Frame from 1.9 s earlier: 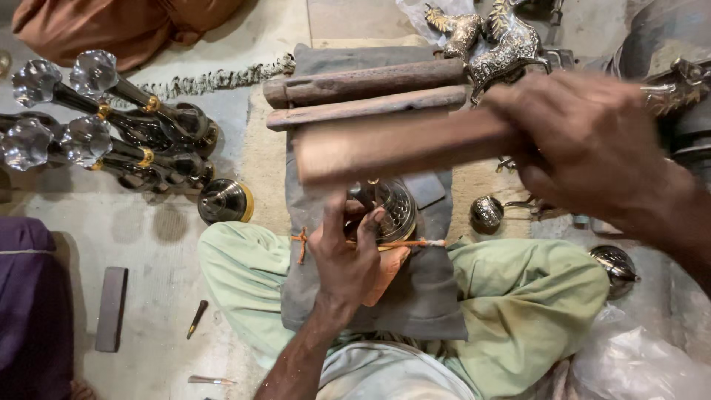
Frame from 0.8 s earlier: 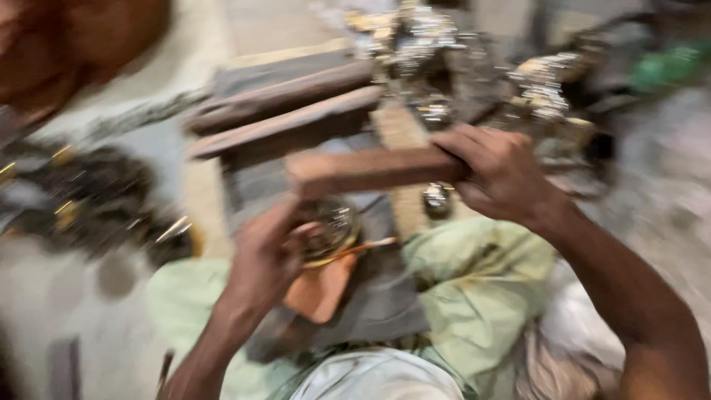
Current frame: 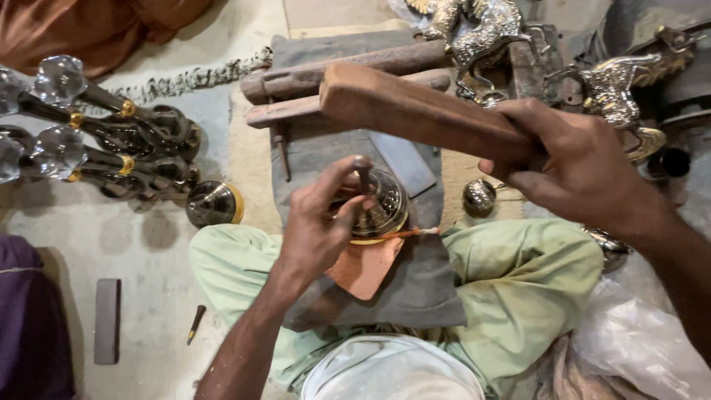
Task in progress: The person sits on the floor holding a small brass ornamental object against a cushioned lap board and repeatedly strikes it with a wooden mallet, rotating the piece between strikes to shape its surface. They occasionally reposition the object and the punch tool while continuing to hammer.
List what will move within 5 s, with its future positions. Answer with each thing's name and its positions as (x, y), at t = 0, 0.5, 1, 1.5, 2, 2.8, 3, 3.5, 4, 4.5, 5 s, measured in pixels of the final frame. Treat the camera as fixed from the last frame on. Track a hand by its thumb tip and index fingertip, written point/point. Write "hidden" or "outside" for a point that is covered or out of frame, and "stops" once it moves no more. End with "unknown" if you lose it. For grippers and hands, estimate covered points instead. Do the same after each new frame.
wooden mallet stick: (444, 120) (425, 137) (405, 139) (417, 149) (434, 148) (406, 139) (403, 145) (413, 125) (436, 150) (552, 132) (544, 127)
dark metal punch: (364, 181) (381, 179) (360, 194) (358, 199) (402, 189) (370, 192) (372, 195) (371, 192) (393, 191) (409, 194) (382, 189)
left hand: (358, 200)/(364, 161) (351, 204)/(378, 160) (374, 204)/(360, 184) (374, 204)/(355, 185) (370, 212)/(402, 171) (378, 208)/(367, 185) (380, 209)/(369, 188) (378, 206)/(365, 181) (384, 204)/(389, 178) (395, 207)/(406, 182) (383, 209)/(372, 176)
right hand: (493, 173)/(498, 116) (485, 157)/(474, 108) (483, 133)/(464, 96) (474, 136)/(459, 106) (494, 162)/(483, 130) (492, 147)/(457, 107) (482, 144)/(446, 108) (471, 146)/(452, 127) (509, 166)/(485, 134) (535, 168)/(539, 162) (538, 174)/(543, 168)

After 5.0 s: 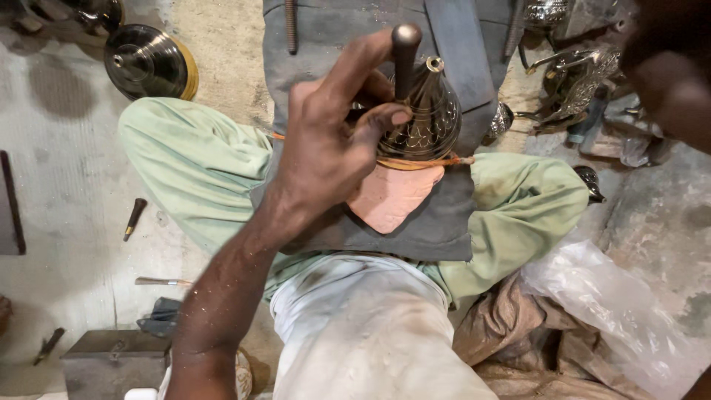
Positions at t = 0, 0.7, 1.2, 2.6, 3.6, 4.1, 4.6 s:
wooden mallet stick: (678, 24) hidden hidden hidden outside outside outside
dark metal punch: (403, 72) (399, 60) (449, 79) (407, 27) (470, 84) (417, 27) (407, 21)
left hand: (392, 110)/(394, 40) (391, 100)/(390, 31) (418, 105)/(463, 44) (400, 87)/outside (402, 104)/(502, 36) (409, 80)/outside (409, 76)/(412, 9)
right hand: (618, 103)/(632, 96) (603, 98)/(613, 93) (607, 52)/(618, 44) outside outside outside outside

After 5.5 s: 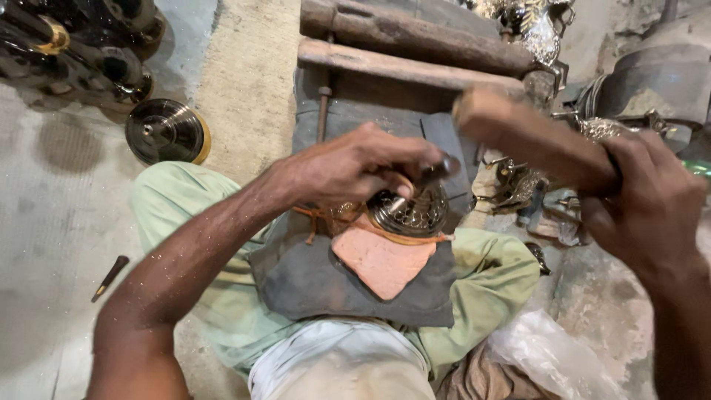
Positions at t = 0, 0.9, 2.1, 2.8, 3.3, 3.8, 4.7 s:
wooden mallet stick: (550, 150) (515, 96) (463, 305) (419, 322) (419, 322) (419, 322) (473, 245)
dark metal punch: (431, 174) (400, 136) (443, 146) (416, 132) (333, 182) (323, 181) (436, 181)
orange cord: (391, 236) (391, 236) (391, 236) (391, 236) (403, 235) (393, 221) (403, 225)
left hand: (404, 187)/(447, 162) (396, 172)/(398, 125) (460, 188)/(443, 165) (430, 174)/(411, 142) (339, 216)/(330, 199) (329, 207)/(342, 176) (425, 207)/(443, 163)
right hand: (595, 180)/(610, 151) (589, 121)/(576, 88) (451, 276)/(458, 256) (459, 271)/(480, 228) (448, 246)/(452, 230) (416, 229)/(424, 225) (451, 253)/(467, 225)

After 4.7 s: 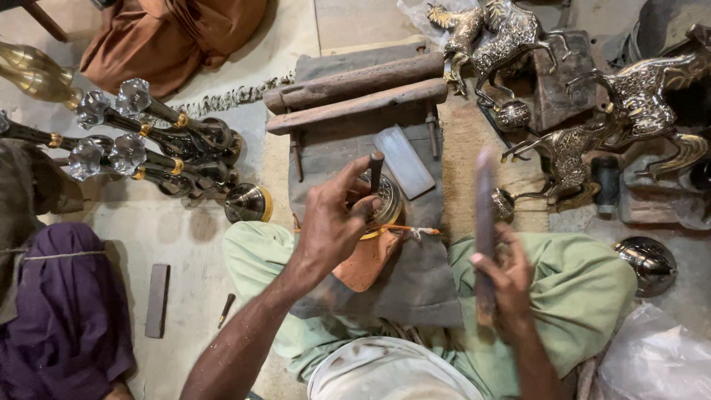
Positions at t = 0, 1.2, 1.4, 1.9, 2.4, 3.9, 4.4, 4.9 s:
wooden mallet stick: (485, 239) (496, 152) (487, 156) (438, 117) (443, 140) (436, 143) (337, 127) (402, 129)
dark metal punch: (375, 174) (397, 180) (394, 180) (351, 182) (358, 180) (371, 177) (335, 196) (363, 181)
left hand: (377, 201)/(374, 157) (370, 202)/(399, 162) (370, 204)/(400, 164) (358, 203)/(348, 165) (354, 203)/(354, 163) (353, 204)/(366, 159) (356, 211)/(333, 187) (346, 206)/(357, 164)
right hand: (472, 254)/(492, 221) (495, 201)/(507, 158) (501, 198)/(504, 155) (501, 147)/(483, 111) (510, 164)/(490, 118) (504, 160)/(502, 115) (469, 131)/(437, 92) (473, 176)/(465, 125)

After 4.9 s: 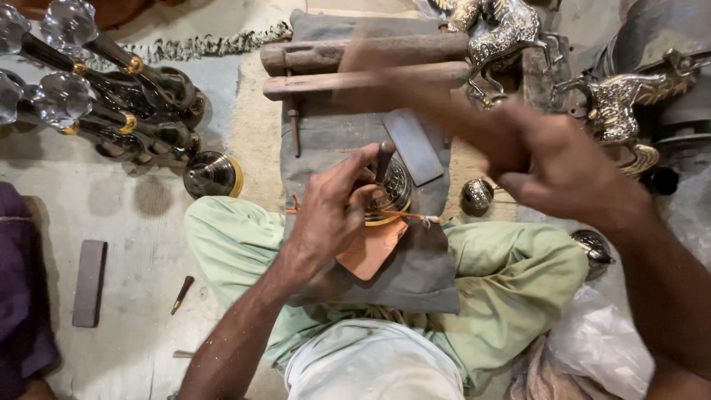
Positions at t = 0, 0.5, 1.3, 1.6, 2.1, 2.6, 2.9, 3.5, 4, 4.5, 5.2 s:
wooden mallet stick: (450, 114) (478, 162) (497, 196) (501, 167) (432, 131) (420, 121) (492, 85) (513, 180) (491, 220) (513, 187) (441, 80)
dark metal punch: (383, 163) (409, 177) (414, 183) (407, 180) (358, 170) (360, 166) (380, 164) (407, 179) (403, 196) (401, 191) (342, 161)
left hand: (359, 189)/(381, 145) (376, 197)/(412, 164) (384, 201)/(425, 169) (374, 199)/(411, 168) (363, 190)/(352, 150) (362, 190)/(356, 150) (363, 189)/(381, 143) (375, 200)/(409, 166) (379, 210)/(408, 186) (371, 203)/(408, 177) (358, 187)/(341, 147)
right hand: (492, 168)/(493, 116) (490, 209)/(495, 166) (482, 225)/(511, 199) (480, 211)/(500, 175) (487, 151)/(465, 99) (492, 142)/(462, 99) (491, 169)/(496, 117) (495, 225)/(516, 184) (489, 240)/(517, 208) (523, 197)/(551, 173) (507, 112)/(487, 55)

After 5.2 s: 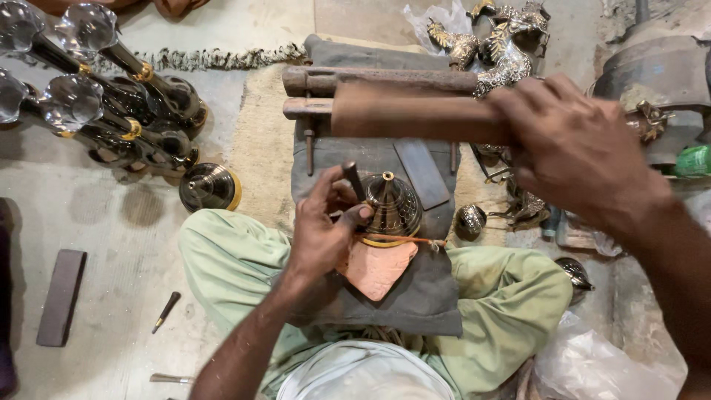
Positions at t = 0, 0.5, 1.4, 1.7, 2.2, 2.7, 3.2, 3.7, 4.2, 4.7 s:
wooden mallet stick: (455, 116) (494, 135) (538, 226) (519, 217) (511, 194) (471, 119) (475, 115) (570, 147) (533, 244) (580, 237)
dark metal punch: (357, 183) (387, 187) (414, 216) (410, 211) (408, 201) (365, 175) (375, 182) (401, 189) (407, 215) (401, 213)
left hand: (371, 209)/(357, 170) (374, 210)/(386, 170) (386, 230)/(421, 207) (382, 223)/(424, 202) (377, 216)/(415, 190) (368, 203)/(363, 158) (372, 205)/(379, 163) (382, 207)/(407, 176) (376, 224)/(414, 207) (374, 220)/(415, 202)
right hand: (514, 149)/(499, 98) (525, 151)/(521, 105) (530, 229)/(538, 209) (528, 229)/(540, 203) (526, 202)/(541, 185) (532, 140)/(505, 88) (536, 148)/(517, 95) (549, 218)/(554, 165) (541, 256)/(563, 226) (548, 247)/(571, 232)

